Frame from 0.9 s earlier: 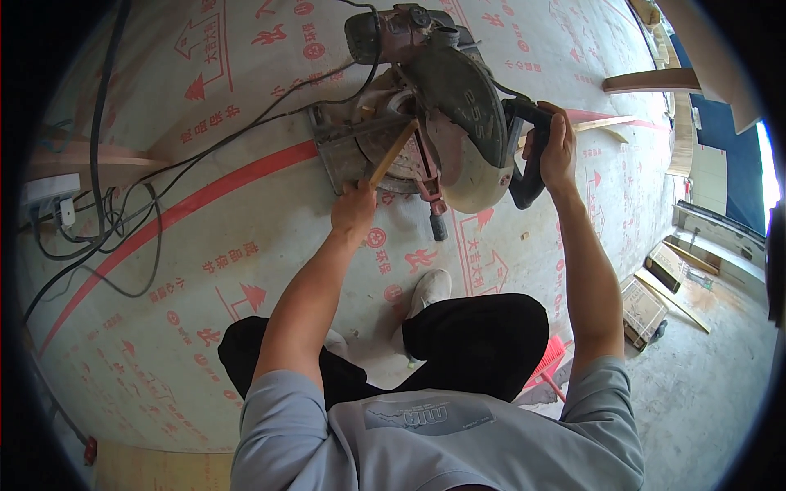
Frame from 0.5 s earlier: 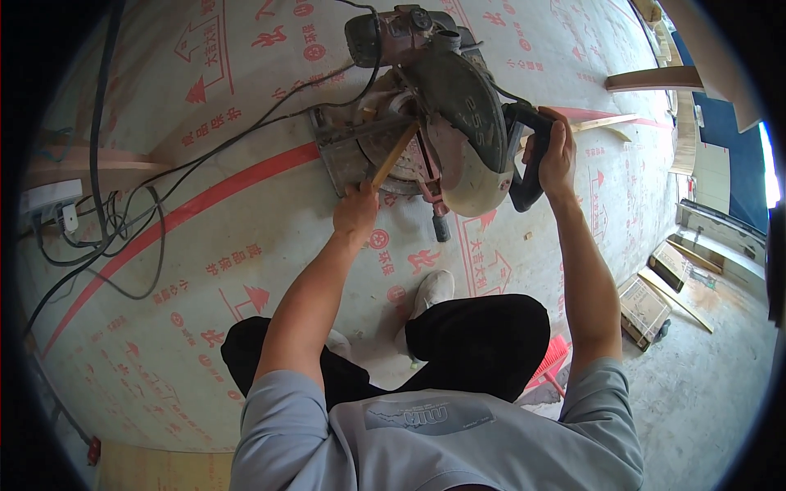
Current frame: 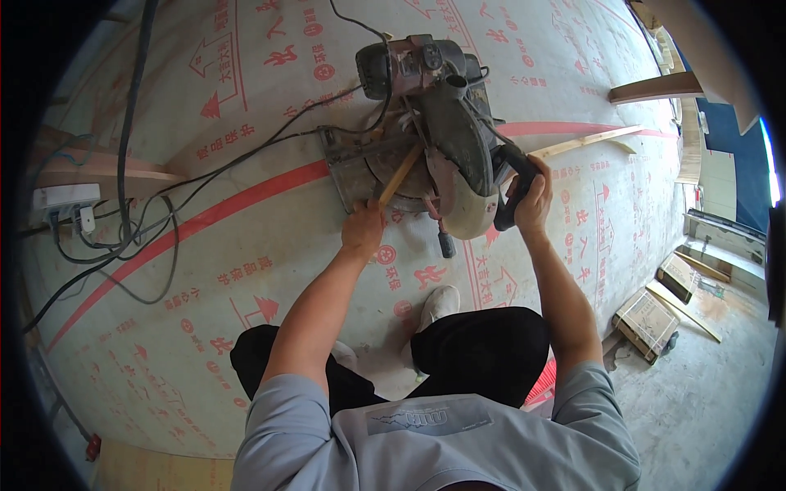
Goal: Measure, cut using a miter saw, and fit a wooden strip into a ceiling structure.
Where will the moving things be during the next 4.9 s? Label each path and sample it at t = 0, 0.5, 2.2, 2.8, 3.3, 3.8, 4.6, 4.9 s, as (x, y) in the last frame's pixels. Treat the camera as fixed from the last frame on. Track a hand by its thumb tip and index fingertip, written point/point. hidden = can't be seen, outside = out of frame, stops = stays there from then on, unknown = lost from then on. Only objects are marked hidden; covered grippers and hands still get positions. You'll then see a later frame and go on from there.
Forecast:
short wooden strip: (397, 179) (380, 215) hidden hidden hidden hidden hidden hidden
miter saw: (445, 137) (441, 117) hidden hidden hidden hidden hidden hidden
left hand: (383, 213)/(372, 206) (359, 253)/(350, 252) unknown
right hand: (541, 173)/(525, 159) (535, 82)/(536, 81) unknown

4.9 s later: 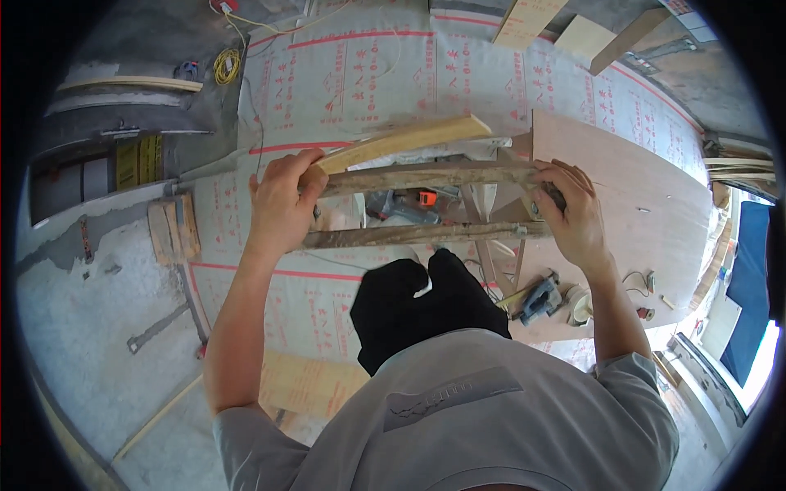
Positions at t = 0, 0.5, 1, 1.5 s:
short wooden strip: (393, 144) (392, 167) (407, 191) (412, 192)
grey and orange nail gun: (403, 207) (403, 207) (410, 204) (507, 351)
left hand: (320, 181)/(318, 157) (324, 191)/(321, 168) (325, 211)/(331, 178) (336, 212)/(339, 182)
right hand: (537, 198)/(540, 178) (437, 265)/(438, 247) (422, 245)/(423, 230) (508, 368)/(513, 361)

